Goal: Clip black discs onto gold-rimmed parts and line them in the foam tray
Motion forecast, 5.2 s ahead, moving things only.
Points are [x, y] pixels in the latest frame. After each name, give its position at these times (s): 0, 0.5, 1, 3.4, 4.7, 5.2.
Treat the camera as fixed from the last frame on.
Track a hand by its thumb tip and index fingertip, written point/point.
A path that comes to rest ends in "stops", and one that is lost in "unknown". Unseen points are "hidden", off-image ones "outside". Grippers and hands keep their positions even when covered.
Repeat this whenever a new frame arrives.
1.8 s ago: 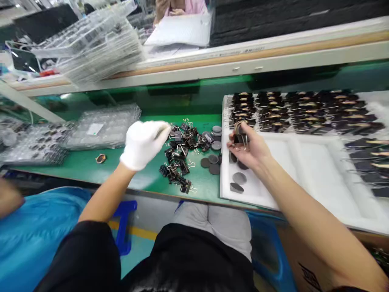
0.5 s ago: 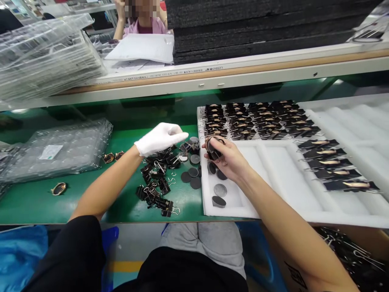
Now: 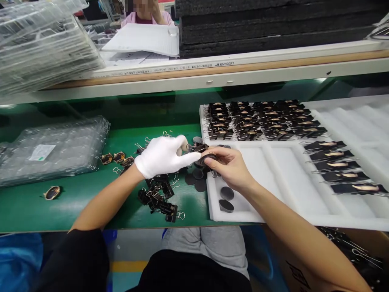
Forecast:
gold-rimmed part with black disc and clip: [210, 159] [219, 157] [219, 176] hidden hidden hidden
black binder clip: [196, 152] [202, 156] [205, 169] hidden hidden hidden
gold-rimmed part: [120, 157] [120, 157] [120, 157] [116, 156] [196, 151] [200, 152]
black disc: [227, 193] [227, 193] hidden hidden [203, 154] [203, 152]
left hand: [197, 157]/[184, 152] [197, 159]/[178, 164] [199, 159]/[184, 171] [119, 153]/[117, 155] [194, 153]/[198, 150] [192, 155]/[187, 160]
right hand: [202, 159]/[201, 157] [211, 159]/[206, 155] [233, 171]/[210, 149] unknown

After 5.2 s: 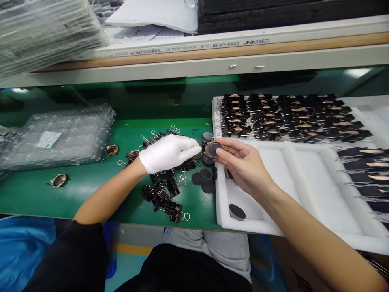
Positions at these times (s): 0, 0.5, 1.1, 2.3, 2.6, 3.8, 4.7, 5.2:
gold-rimmed part: [211, 150] [213, 152] [201, 175] [220, 152] [219, 154] [218, 161] [231, 160] [219, 155]
black disc: [213, 149] [214, 152] [204, 171] [221, 151] [221, 154] [219, 160] [232, 159] [219, 153]
black binder clip: hidden [193, 155] [207, 154] [208, 152] [209, 153] [214, 171] [240, 161] [232, 152]
black binder clip: hidden hidden hidden hidden hidden [199, 151] [214, 159] [208, 157]
left hand: [203, 153]/[196, 158] [198, 163]/[188, 158] [213, 166]/[194, 150] [204, 156]/[178, 161] [207, 158]/[181, 162] [206, 154]/[182, 159] [212, 163]/[197, 165] [208, 150]/[206, 157]
right hand: [215, 150]/[215, 142] [216, 152]/[215, 145] [207, 174]/[208, 164] [220, 153]/[221, 143] [216, 156]/[217, 147] [215, 158]/[208, 155] [222, 165]/[219, 160] [253, 166]/[225, 134]

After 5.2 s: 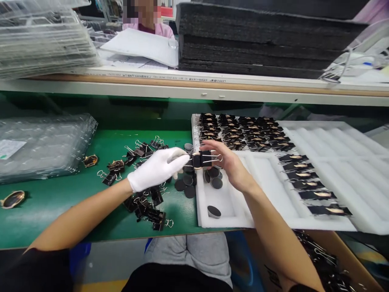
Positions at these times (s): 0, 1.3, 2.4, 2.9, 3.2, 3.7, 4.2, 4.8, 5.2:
gold-rimmed part: [197, 161] [214, 179] hidden hidden hidden hidden hidden hidden hidden
black disc: [198, 159] [219, 178] hidden hidden hidden hidden hidden hidden hidden
black binder clip: [207, 158] [227, 179] hidden hidden hidden hidden hidden hidden hidden
black binder clip: [188, 163] [198, 180] hidden hidden hidden hidden hidden hidden hidden
black disc: hidden hidden hidden hidden hidden [203, 187] [203, 181] [205, 180] [206, 177]
left hand: [188, 157]/[187, 164] [198, 188]/[204, 169] [154, 160]/[153, 148] [78, 171]/[84, 165] [93, 165]/[93, 167] [110, 159]/[109, 150] [85, 177]/[99, 160] [79, 177]/[99, 163] [88, 168]/[95, 160]
right hand: [220, 167]/[201, 145] [237, 182]/[229, 175] [250, 167]/[245, 155] unknown

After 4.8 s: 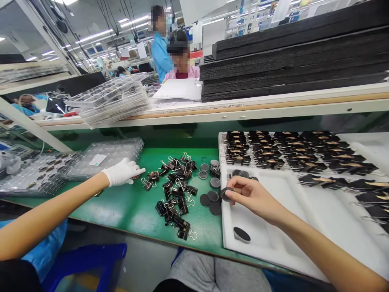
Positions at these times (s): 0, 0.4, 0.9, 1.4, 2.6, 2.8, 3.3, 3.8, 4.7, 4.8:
gold-rimmed part: [136, 174] [137, 171] [208, 161] [215, 164] [224, 172] [221, 176] [223, 175] [228, 172] [239, 165] [238, 165]
black disc: [227, 194] [228, 191] [216, 176] [225, 168] [225, 171] [222, 175] [223, 174] [229, 171] [240, 164] [239, 164]
black binder clip: hidden hidden hidden hidden [200, 172] [216, 168] [217, 168] [216, 165] [239, 152] [244, 154]
left hand: [131, 181]/[143, 172] [137, 174]/[141, 169] [213, 152]/[209, 159] [212, 163]/[220, 157] [202, 172]/[191, 176] [213, 163]/[203, 173] [218, 171]/[200, 175] [209, 164]/[195, 169] [202, 156]/[198, 160] [204, 161]/[204, 157]
right hand: [223, 192]/[228, 193] [225, 187]/[229, 190] [217, 174]/[217, 171] [226, 166]/[226, 167] [223, 170]/[227, 169] [221, 174]/[223, 172] [222, 175]/[223, 171] [228, 171]/[228, 167] [237, 162]/[239, 158] [237, 162]/[239, 160]

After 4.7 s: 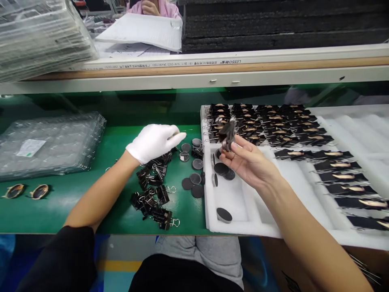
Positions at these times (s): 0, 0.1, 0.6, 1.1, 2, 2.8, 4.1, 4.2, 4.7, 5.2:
gold-rimmed part: [226, 146] [226, 146] [214, 157] [215, 160] [219, 149] [210, 156] [295, 160] [294, 159] [297, 158] [298, 163]
black disc: [228, 146] [228, 146] [215, 156] [214, 162] [219, 150] [212, 155] hidden hidden hidden hidden
black binder clip: [228, 131] [234, 133] [216, 145] [217, 152] [226, 147] [248, 168] hidden hidden hidden hidden
black binder clip: hidden hidden [196, 144] [205, 154] [207, 149] [201, 150] [283, 161] [283, 161] [285, 160] [286, 163]
left hand: [183, 136]/[177, 141] [184, 143]/[184, 137] [194, 142]/[181, 156] [202, 159]/[183, 153] [206, 151]/[187, 163] [202, 145]/[203, 148] [205, 183]/[216, 162] [205, 183]/[215, 163] [204, 184]/[215, 165] [284, 176]/[251, 172]
right hand: [226, 145]/[227, 138] [226, 145]/[227, 140] [214, 155]/[215, 147] [210, 164]/[213, 154] [216, 148]/[222, 143] [225, 155]/[215, 142] [297, 166]/[290, 161] [297, 166]/[290, 161] [296, 167]/[295, 159] [324, 174]/[323, 180]

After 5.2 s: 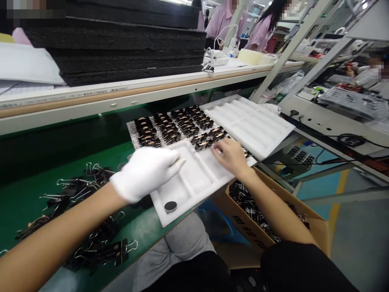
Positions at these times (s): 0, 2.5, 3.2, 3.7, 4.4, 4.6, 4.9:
black disc: [170, 206] [170, 206] [172, 202] [127, 178] [135, 163] [134, 167] [134, 168]
gold-rimmed part: hidden hidden outside [121, 171] [129, 162] [130, 161] [133, 165]
left hand: [182, 161]/[171, 167] [32, 290]/[21, 275] outside [120, 167]/[120, 148] [124, 166]/[127, 172] [126, 167]/[129, 173] [130, 169]/[128, 179]
right hand: [212, 147]/[214, 150] [177, 202]/[174, 198] [170, 204]/[174, 195] [122, 178]/[128, 171] [139, 168]/[143, 166] [142, 174]/[134, 174] [134, 176]/[141, 156]

